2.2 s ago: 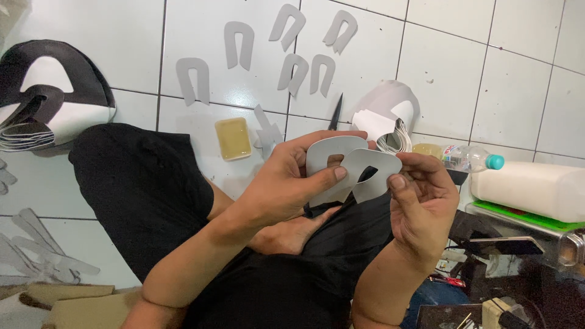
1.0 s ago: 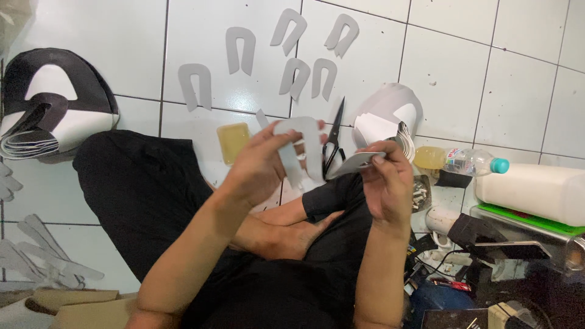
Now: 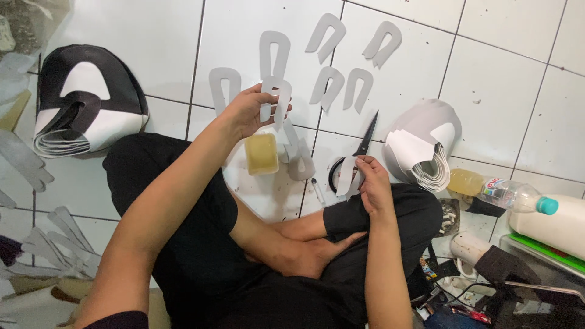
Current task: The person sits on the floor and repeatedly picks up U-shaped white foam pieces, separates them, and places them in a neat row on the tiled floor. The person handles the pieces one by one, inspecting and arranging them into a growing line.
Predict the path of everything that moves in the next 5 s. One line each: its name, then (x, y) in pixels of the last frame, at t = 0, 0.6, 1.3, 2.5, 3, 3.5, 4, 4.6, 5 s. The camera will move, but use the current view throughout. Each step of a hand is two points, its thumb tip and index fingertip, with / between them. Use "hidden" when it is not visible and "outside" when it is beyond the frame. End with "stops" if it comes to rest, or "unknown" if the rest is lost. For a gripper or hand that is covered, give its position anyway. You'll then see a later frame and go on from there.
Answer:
U-shaped pale grey foam piece: (275, 101) (287, 75) (301, 63) (356, 178) (335, 153) (341, 156) (339, 178) (362, 216) (358, 208)
left hand: (278, 100)/(281, 86) (289, 79)/(290, 64) (302, 59)/(310, 54) (343, 179)/(363, 146) (324, 159)/(343, 125) (336, 161)/(348, 128) (340, 162)/(349, 151) (361, 199)/(376, 197) (361, 199)/(376, 182)
right hand: (358, 161)/(358, 159) (348, 162)/(347, 158) (347, 159)/(344, 158) (344, 156)/(348, 149) (347, 156)/(350, 149) (342, 156)/(345, 152) (341, 156)/(343, 155) (338, 173)/(340, 171) (343, 181)/(345, 178)

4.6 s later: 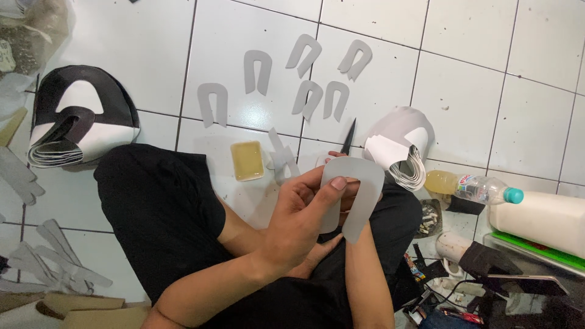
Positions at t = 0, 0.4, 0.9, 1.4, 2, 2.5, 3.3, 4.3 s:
U-shaped pale grey foam piece: (351, 194) (347, 188) (342, 190) (344, 202) (325, 166) (328, 179) (332, 180) (310, 153)
left hand: (349, 177)/(363, 177) (349, 178)/(362, 164) (345, 180)/(354, 167) (356, 197)/(369, 199) (341, 174)/(348, 148) (358, 173)/(358, 168) (362, 174)/(361, 176) (317, 155)/(315, 146)
right hand: (331, 179)/(333, 178) (337, 187)/(338, 185) (337, 191)/(339, 188) (331, 165)/(335, 162) (333, 165)/(337, 155) (331, 166)/(337, 155) (329, 168)/(337, 156) (329, 161)/(338, 151)

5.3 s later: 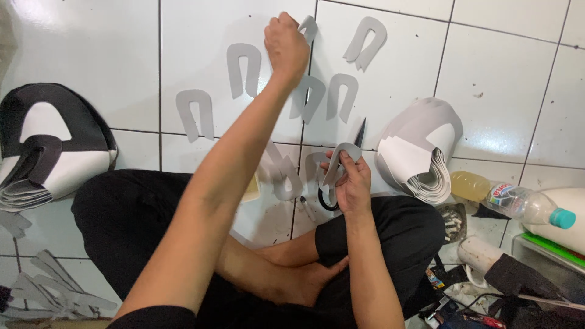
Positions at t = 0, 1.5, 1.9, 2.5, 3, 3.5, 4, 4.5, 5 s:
U-shaped pale grey foam piece: (342, 162) (344, 161) (345, 164) (332, 222) (329, 297) (324, 316) (312, 263) (316, 224) (311, 205)
U-shaped pale grey foam piece: (307, 29) (331, 110) (299, 64) stops
left hand: (286, 38)/(294, 28) (322, 112)/(351, 81) (270, 52)/(264, 36) (321, 196)/(336, 172) (318, 258)/(344, 231) (310, 260)/(339, 237) (291, 224)/(322, 200) (311, 204)/(333, 170) (304, 186)/(325, 164)
right hand: (343, 153)/(340, 151) (345, 149)/(343, 146) (346, 153)/(342, 149) (330, 214)/(326, 179) (347, 276)/(334, 239) (360, 198)/(356, 193) (354, 192)/(351, 185) (349, 202)/(343, 197) (343, 201)/(342, 191)

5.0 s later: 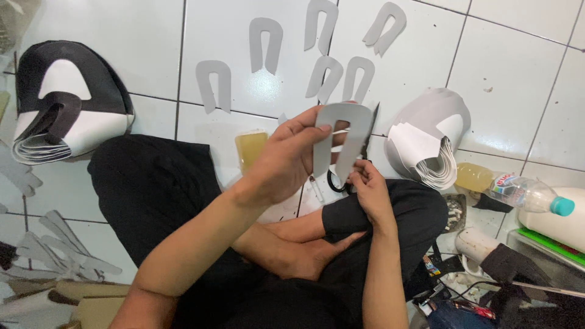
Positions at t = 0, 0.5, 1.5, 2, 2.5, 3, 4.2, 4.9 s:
U-shaped pale grey foam piece: (341, 138) (297, 82) stops
U-shaped pale grey foam piece: (265, 45) (265, 45) (312, 81) (358, 175) (376, 177) (373, 166) (367, 162) (345, 169)
left hand: (330, 128)/(351, 109) (290, 86)/(278, 75) (299, 66)/(306, 54) (341, 147)/(375, 141) (364, 175)/(394, 140) (353, 162)/(387, 124) (341, 147)/(377, 110) (325, 137)/(363, 104)
right hand: (352, 173)/(351, 163) (350, 169)/(349, 162) (349, 171)/(347, 163) (353, 173)/(353, 165) (353, 174)/(360, 180) (353, 172)/(354, 177) (349, 165)/(346, 159) (348, 166)/(348, 158)

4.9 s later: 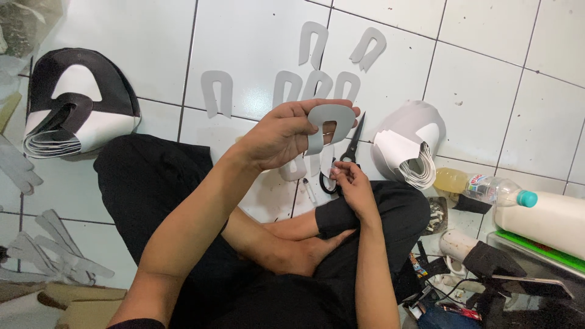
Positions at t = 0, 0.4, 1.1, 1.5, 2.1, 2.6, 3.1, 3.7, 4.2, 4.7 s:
U-shaped pale grey foam piece: (330, 126) (322, 124) (269, 90) (256, 45) stops
U-shaped pale grey foam piece: (217, 93) (217, 93) (217, 93) (217, 93) (222, 98) (272, 89) (321, 152) (319, 151) (322, 158) (324, 160)
left hand: (314, 133)/(346, 105) (310, 132)/(343, 106) (263, 81)/(271, 68) (225, 28)/(223, 15) (210, 86)/(215, 82) (279, 85)/(290, 73) (309, 160)/(346, 132) (312, 161)/(348, 138) (306, 170)/(344, 149) (308, 169)/(346, 152)

